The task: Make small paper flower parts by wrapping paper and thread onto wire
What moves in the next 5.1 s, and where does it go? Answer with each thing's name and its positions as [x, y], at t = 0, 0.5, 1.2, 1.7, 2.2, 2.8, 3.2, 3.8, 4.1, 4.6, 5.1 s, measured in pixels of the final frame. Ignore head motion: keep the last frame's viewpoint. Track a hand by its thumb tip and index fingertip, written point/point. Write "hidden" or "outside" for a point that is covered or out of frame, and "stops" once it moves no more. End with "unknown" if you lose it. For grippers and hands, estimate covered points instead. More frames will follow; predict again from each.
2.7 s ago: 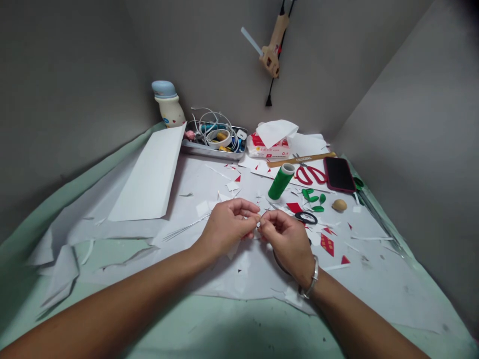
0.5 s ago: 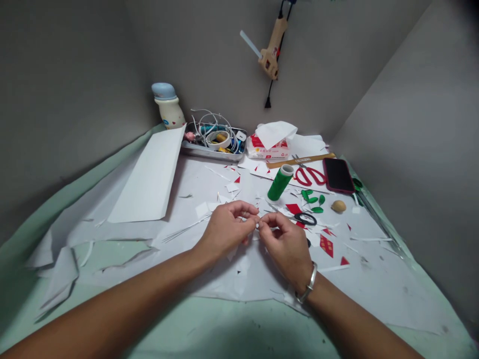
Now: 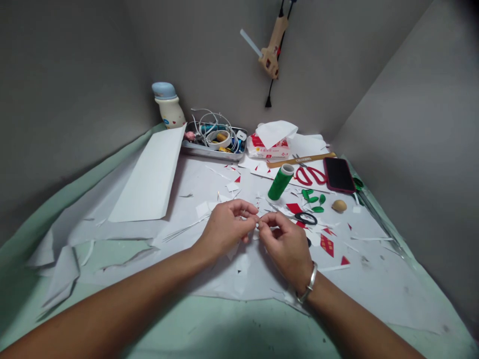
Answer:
small red and white paper strip piece: [257, 223] [258, 220] [259, 223] [260, 224] [261, 224] [260, 223] [260, 222] [260, 222] [260, 221] [261, 218] [261, 214]
left hand: [259, 220]/[257, 215] [256, 219]/[255, 214] [255, 223]/[259, 220] [254, 224]/[259, 224] [256, 224]/[259, 221] [257, 223]/[259, 220] [258, 221]/[258, 218] [257, 222]/[258, 220] [257, 222]/[257, 218] [262, 218]/[256, 215] [257, 213]/[253, 210]
right hand: [263, 225]/[258, 226] [261, 224]/[255, 223] [263, 226]/[257, 230] [261, 226]/[256, 232] [264, 227]/[262, 235] [263, 225]/[259, 232] [263, 225]/[260, 230] [263, 227]/[259, 229] [264, 228]/[261, 230] [263, 226]/[261, 229] [265, 219]/[267, 228]

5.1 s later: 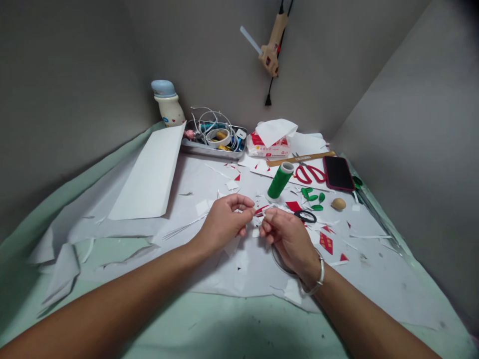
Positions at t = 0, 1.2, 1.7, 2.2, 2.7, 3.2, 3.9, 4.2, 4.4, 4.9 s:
small red and white paper strip piece: [260, 211] [267, 212] [279, 235] [280, 245] [279, 242] [271, 219] [265, 211] [266, 211] [272, 207] [266, 212]
left hand: [256, 210]/[252, 208] [259, 212]/[256, 202] [268, 231]/[270, 210] [263, 243]/[269, 220] [266, 238]/[270, 219] [263, 216]/[259, 205] [259, 210]/[251, 199] [260, 211]/[255, 203] [254, 205]/[256, 203] [259, 211]/[256, 212]

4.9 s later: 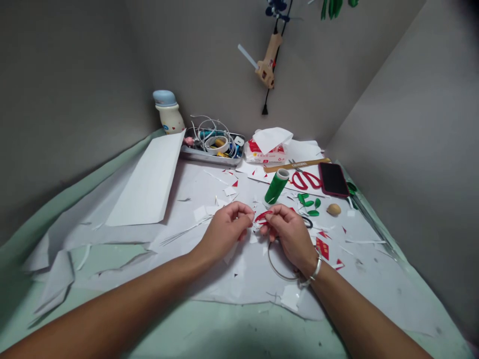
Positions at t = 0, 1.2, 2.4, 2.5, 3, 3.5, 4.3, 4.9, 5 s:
left hand: [255, 216]/[252, 218] [259, 221]/[255, 221] [258, 221]/[255, 221] [257, 221]/[255, 221] [257, 223]/[261, 223] [258, 223]/[261, 224] [257, 223]/[259, 224] [260, 224]/[262, 227] [259, 225]/[262, 227]
right hand: [265, 214]/[267, 217] [267, 211]/[266, 213] [267, 211]/[266, 213] [267, 211]/[266, 213] [267, 210]/[266, 213] [267, 211]/[266, 212] [272, 207]/[268, 213] stops

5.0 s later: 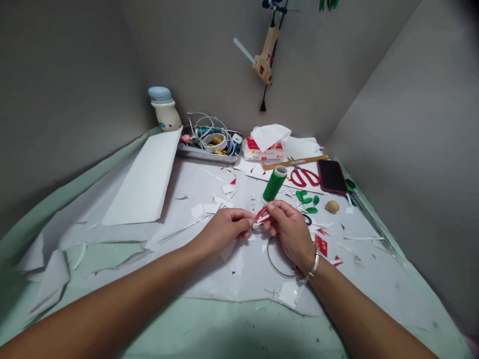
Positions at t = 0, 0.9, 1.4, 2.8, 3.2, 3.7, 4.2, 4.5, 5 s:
small red and white paper strip piece: [261, 214] [261, 216] [261, 214] [260, 213] [260, 212] [261, 212] [261, 212] [258, 206] [257, 205]
left hand: [256, 222]/[259, 225] [253, 225]/[256, 226] [254, 221]/[256, 223] [253, 220]/[255, 223] [253, 219]/[256, 221] [253, 218]/[255, 222] [254, 218]/[256, 222] [254, 215]/[255, 217] [252, 212]/[254, 214]

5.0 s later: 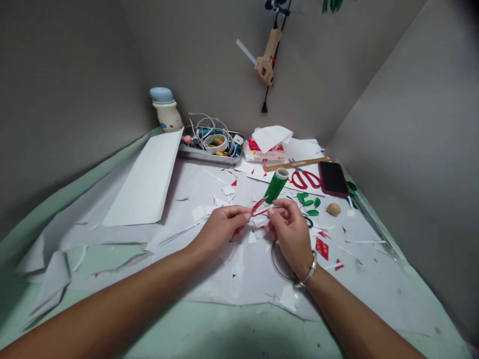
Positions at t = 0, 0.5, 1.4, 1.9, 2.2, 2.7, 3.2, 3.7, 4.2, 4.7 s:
right hand: [270, 209]/[272, 208] [262, 220]/[260, 215] [261, 223]/[257, 220] [263, 223]/[258, 220] [262, 222]/[258, 220] [262, 222]/[257, 221] [262, 222]/[257, 222] [262, 221]/[257, 221] [261, 221]/[259, 224] [256, 223]/[254, 229]

